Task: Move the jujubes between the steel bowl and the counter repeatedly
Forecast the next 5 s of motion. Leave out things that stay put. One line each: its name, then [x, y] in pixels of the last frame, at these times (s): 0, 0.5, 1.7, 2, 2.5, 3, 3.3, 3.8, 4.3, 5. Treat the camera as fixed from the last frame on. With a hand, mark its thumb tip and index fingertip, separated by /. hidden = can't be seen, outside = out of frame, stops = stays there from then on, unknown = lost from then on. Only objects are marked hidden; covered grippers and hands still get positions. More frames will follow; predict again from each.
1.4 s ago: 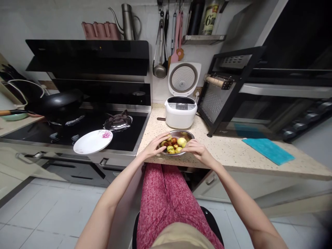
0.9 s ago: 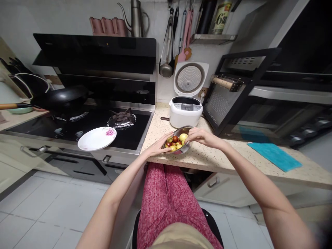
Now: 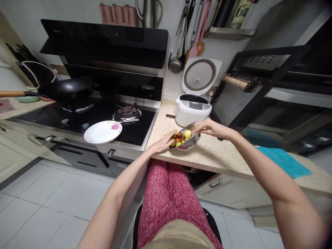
steel bowl: [187, 137] [189, 138] [202, 142] [205, 143] [210, 155] [205, 154] [207, 153] stops
green jujube: hidden hidden [177, 145] [177, 145] [177, 145] [178, 146] [177, 142] [189, 154] [200, 150] [204, 153]
right hand: [194, 133]/[190, 137] [196, 132]/[192, 136] [205, 133]/[200, 135] [210, 136]/[205, 139] [221, 169]/[208, 164] [209, 172]/[199, 164] [199, 171]/[196, 161] [196, 161]/[192, 150] [203, 156]/[198, 147] [208, 153]/[201, 152]

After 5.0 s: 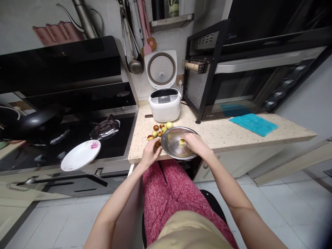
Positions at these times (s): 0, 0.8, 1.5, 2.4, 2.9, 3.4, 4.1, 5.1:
green jujube: [183, 142] [189, 154] stops
brown-patched yellow jujube: [158, 144] [155, 139] [168, 152] [187, 145] [187, 146] [191, 148] stops
yellow jujube with brown spot: [150, 138] [150, 138] [150, 138] [150, 138] [150, 138] [151, 138] [155, 140] [187, 146]
left hand: [162, 147]/[161, 139] [155, 143]/[155, 138] [165, 156]/[160, 146] [168, 157]/[173, 149] [158, 145]/[158, 136] [152, 141]/[152, 134] [157, 144]/[155, 136] [177, 162]/[179, 149]
right hand: [187, 141]/[181, 142] [183, 139]/[178, 138] [171, 155]/[164, 149] [191, 144]/[186, 146] [190, 145]/[185, 145] [200, 150]/[191, 146] [196, 159]/[188, 153] [191, 151]/[186, 141]

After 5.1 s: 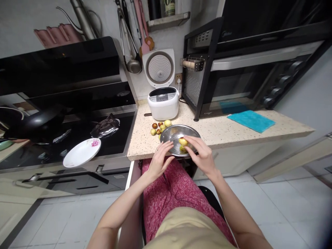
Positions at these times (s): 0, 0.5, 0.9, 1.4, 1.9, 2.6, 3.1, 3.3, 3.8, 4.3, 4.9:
steel bowl: [180, 140] [180, 140] [180, 140] [181, 140] [182, 141] [183, 141] [183, 141] [180, 144] [172, 146] stops
yellow jujube with brown spot: [183, 142] [185, 137] [178, 138] [168, 141] stops
yellow-green jujube: hidden hidden hidden hidden [158, 137] [158, 134] [174, 139] [172, 139] [167, 146] stops
left hand: [174, 158]/[175, 145] [173, 158]/[177, 146] [173, 157]/[177, 147] [165, 153]/[169, 141] [161, 143]/[160, 134] [157, 137]/[156, 132] [171, 144]/[172, 139] [171, 144]/[172, 140] [166, 148]/[168, 145] [153, 133]/[158, 128] [154, 135]/[157, 129]
right hand: [187, 147]/[182, 137] [188, 137]/[181, 136] unknown

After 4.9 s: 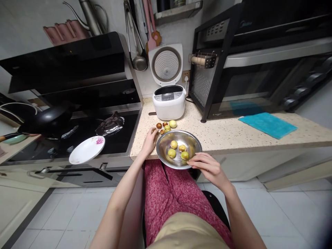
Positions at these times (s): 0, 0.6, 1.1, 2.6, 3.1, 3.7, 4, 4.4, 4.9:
small yellow-green jujube: [154, 131] [153, 134] [169, 141] hidden [181, 140] stops
mottled red-brown jujube: [162, 131] [162, 131] [162, 131] [162, 131] [162, 131] [160, 132] [158, 132] [159, 135] [168, 146]
left hand: [158, 135]/[161, 130] [154, 136]/[156, 130] [166, 146]/[171, 138] [165, 149]/[173, 144] [155, 140]/[161, 134] [161, 136]/[164, 128] [158, 135]/[160, 131] [159, 139]/[160, 133] [170, 148]/[172, 145]
right hand: [195, 165]/[187, 164] [191, 164]/[184, 162] [184, 161]/[179, 153] unknown

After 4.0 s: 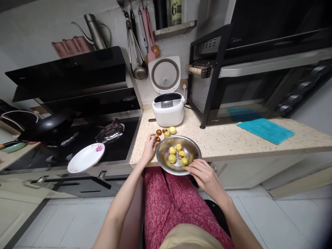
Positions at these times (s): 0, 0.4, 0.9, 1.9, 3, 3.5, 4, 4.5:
steel bowl: [178, 155] [179, 154] [180, 154] [179, 154] [182, 154] [185, 154] stops
mottled red-brown jujube: [158, 139] [159, 142] [168, 153] [173, 157] stops
dark red jujube: [159, 132] [159, 132] [159, 132] [159, 132] [159, 132] [158, 134] [171, 150] [176, 159]
left hand: [158, 142]/[160, 138] [159, 146]/[160, 140] [170, 155]/[172, 152] [159, 140]/[161, 137] [160, 136]/[160, 129] [160, 136]/[159, 132] [174, 154]/[176, 145] [179, 162]/[181, 156]
right hand: [190, 170]/[181, 166] [189, 170]/[179, 167] [188, 170]/[180, 168] [191, 169]/[181, 168] [196, 168]/[187, 166] [196, 169]/[188, 168] [193, 174]/[190, 172] [195, 174]/[189, 171]

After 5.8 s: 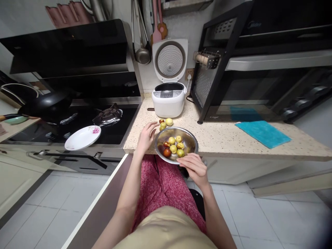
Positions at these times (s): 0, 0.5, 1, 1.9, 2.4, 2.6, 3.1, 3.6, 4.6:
yellow-green jujube: [162, 128] [161, 128] [154, 129] [179, 147] [178, 148] [179, 152] stops
small yellow jujube: [163, 124] [163, 124] [163, 124] [163, 124] [163, 124] [163, 124] [163, 124] [163, 124] [185, 144]
left hand: [157, 130]/[162, 126] [161, 132]/[165, 128] [155, 131]/[154, 126] [167, 151]/[169, 142] [165, 151]/[168, 143] [165, 151]/[169, 144] [167, 156]/[168, 144] [172, 164]/[172, 154] [173, 163]/[172, 155]
right hand: [181, 164]/[176, 161] [183, 164]/[178, 162] [182, 163]/[177, 161] [179, 151]/[177, 144] [178, 156]/[168, 153] [179, 153]/[170, 150] [178, 128]/[172, 130] [163, 125]/[160, 127] [187, 145]/[182, 144]

